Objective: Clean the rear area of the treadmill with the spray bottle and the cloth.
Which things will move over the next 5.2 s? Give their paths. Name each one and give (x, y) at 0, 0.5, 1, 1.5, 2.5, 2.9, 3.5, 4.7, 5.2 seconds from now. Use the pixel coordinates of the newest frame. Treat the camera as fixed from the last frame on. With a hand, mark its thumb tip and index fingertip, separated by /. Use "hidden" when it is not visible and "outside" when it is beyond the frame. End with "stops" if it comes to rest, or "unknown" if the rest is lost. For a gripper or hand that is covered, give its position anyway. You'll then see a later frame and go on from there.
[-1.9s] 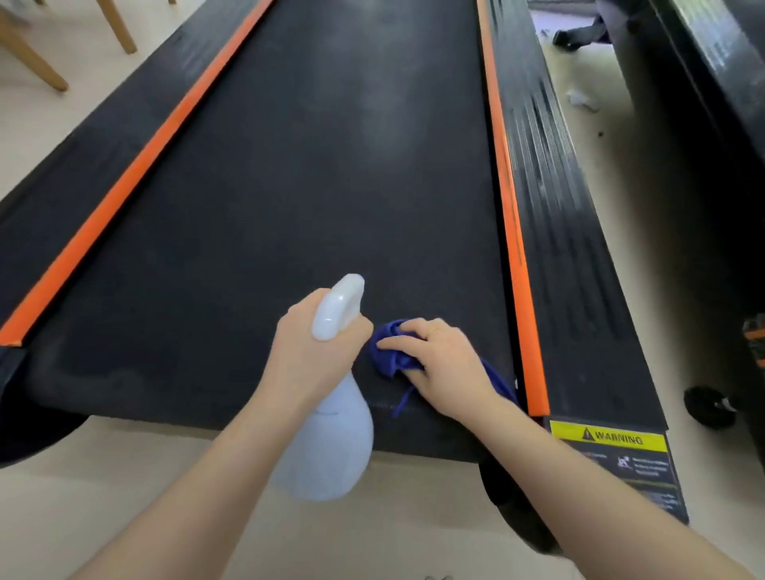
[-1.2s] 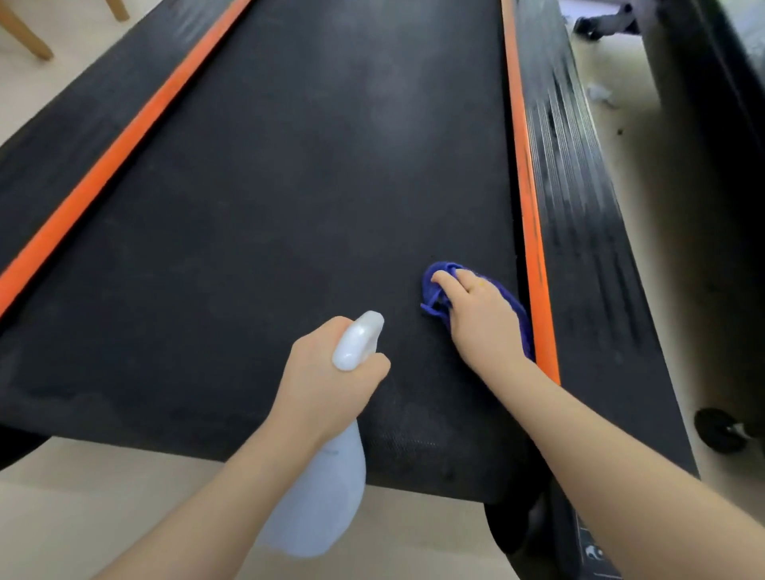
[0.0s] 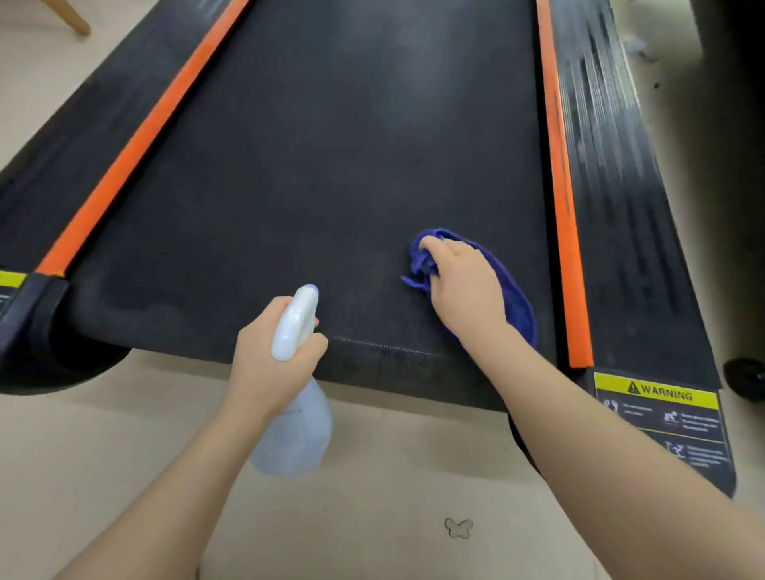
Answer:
pale blue spray bottle: (296, 409) (320, 422) (334, 424) (232, 402) outside outside (74, 412) outside outside
dark blue cloth: (508, 293) (433, 345) (424, 337) (335, 318) (176, 308) (150, 317) (344, 346) (176, 360) (70, 294)
left hand: (313, 339)/(315, 321) (337, 356)/(334, 330) (358, 349)/(352, 333) (251, 338)/(268, 311) outside/(3, 315) outside/(15, 321) (85, 349)/(112, 321) outside/(46, 335) outside
right hand: (443, 268)/(431, 251) (442, 356)/(438, 323) (405, 377)/(396, 342) (346, 321)/(331, 275) (194, 340)/(167, 293) (166, 334)/(139, 302) (353, 380)/(337, 324) (207, 331)/(142, 298) (97, 251)/(30, 213)

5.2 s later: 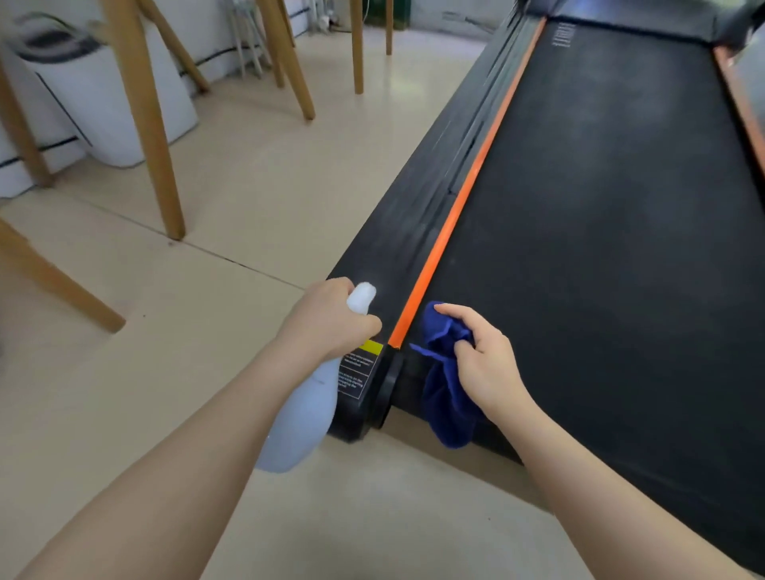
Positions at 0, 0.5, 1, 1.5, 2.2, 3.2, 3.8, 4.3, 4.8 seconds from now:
pale blue spray bottle: (313, 389) (262, 337) (276, 328) (238, 370) (360, 444) outside outside outside outside
dark blue cloth: (445, 377) (333, 305) (385, 214) (362, 270) (525, 398) outside outside outside outside
left hand: (372, 317)/(356, 310) (309, 270)/(304, 258) (318, 271)/(311, 259) (290, 315)/(283, 304) (440, 382)/(431, 366) outside outside outside outside
right hand: (466, 344)/(433, 307) (350, 314)/(327, 296) (397, 209)/(375, 194) (373, 266)/(346, 259) (557, 384)/(517, 368) outside outside outside outside

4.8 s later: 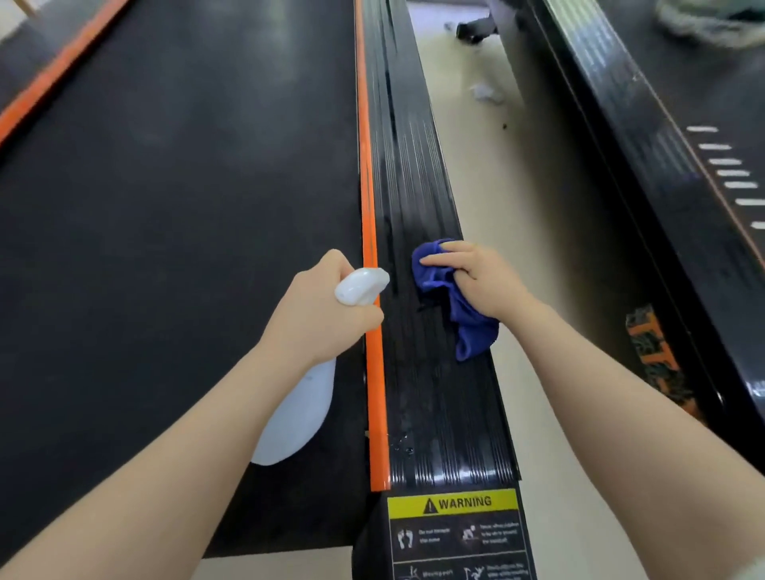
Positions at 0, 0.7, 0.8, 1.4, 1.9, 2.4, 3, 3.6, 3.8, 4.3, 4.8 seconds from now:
pale blue spray bottle: (311, 385) (304, 399) (295, 424) (237, 555) outside outside outside outside outside outside hidden
dark blue cloth: (457, 299) (441, 342) (425, 330) (428, 506) (394, 439) (285, 491) (232, 474) (62, 449) outside outside hidden
left hand: (372, 310)/(354, 292) (363, 309)/(345, 283) (354, 330)/(342, 303) (305, 444)/(295, 420) (265, 484)/(265, 453) (140, 519)/(137, 483) (40, 540)/(43, 499) outside outside outside unknown
right hand: (461, 269)/(428, 259) (447, 311)/(412, 293) (431, 304)/(398, 282) (420, 445)/(375, 452) (410, 421)/(392, 376) (290, 474)/(281, 422) (248, 494)/(249, 428) (73, 431)/(50, 382) outside outside unknown

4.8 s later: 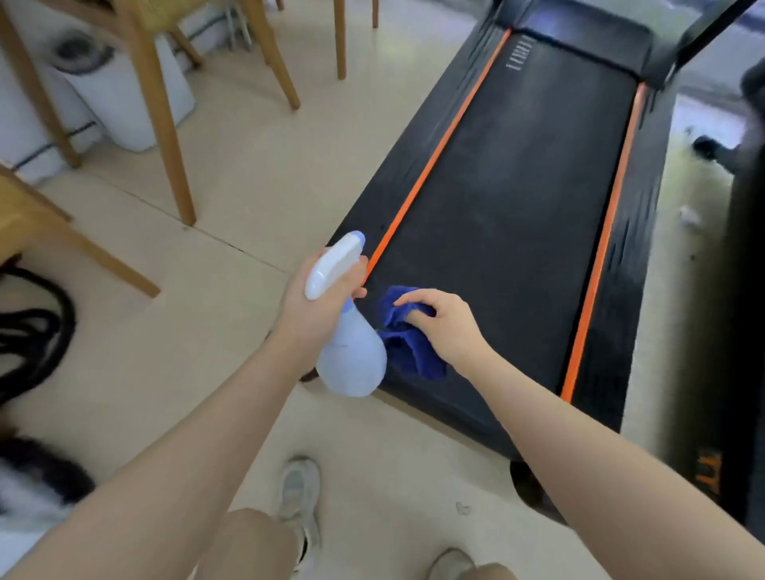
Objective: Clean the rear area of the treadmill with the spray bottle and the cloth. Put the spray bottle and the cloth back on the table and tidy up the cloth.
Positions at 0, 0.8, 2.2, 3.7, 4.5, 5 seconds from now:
pale blue spray bottle: (348, 329) outside outside outside stops
dark blue cloth: (410, 335) outside outside outside outside outside
left hand: (364, 262)/(364, 263) outside outside outside outside outside
right hand: (408, 310)/(391, 304) outside outside outside outside outside

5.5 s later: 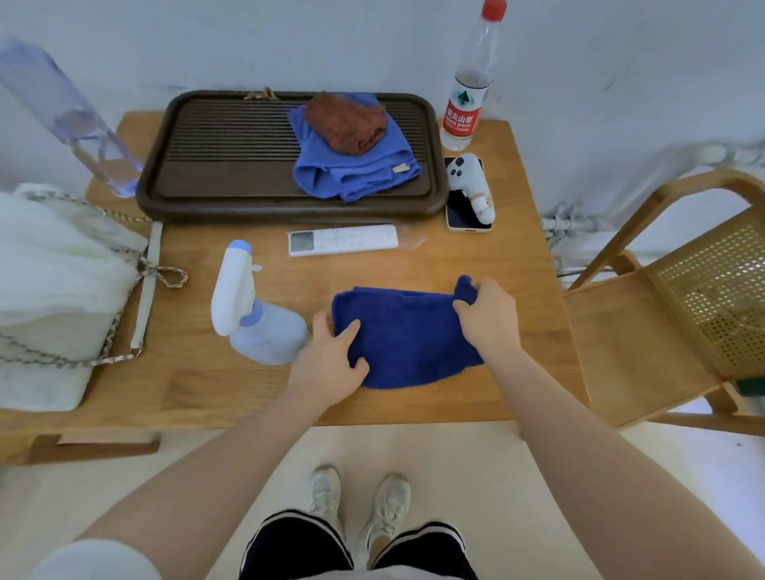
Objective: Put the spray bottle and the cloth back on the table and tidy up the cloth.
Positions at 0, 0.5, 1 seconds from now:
dark blue cloth: (404, 335) (378, 333) (385, 341)
left hand: (360, 355)/(355, 314) (376, 400)/(374, 361) (343, 322)/(352, 307)
right hand: (460, 298)/(473, 283) (402, 399)/(391, 357) (410, 321)/(419, 298)

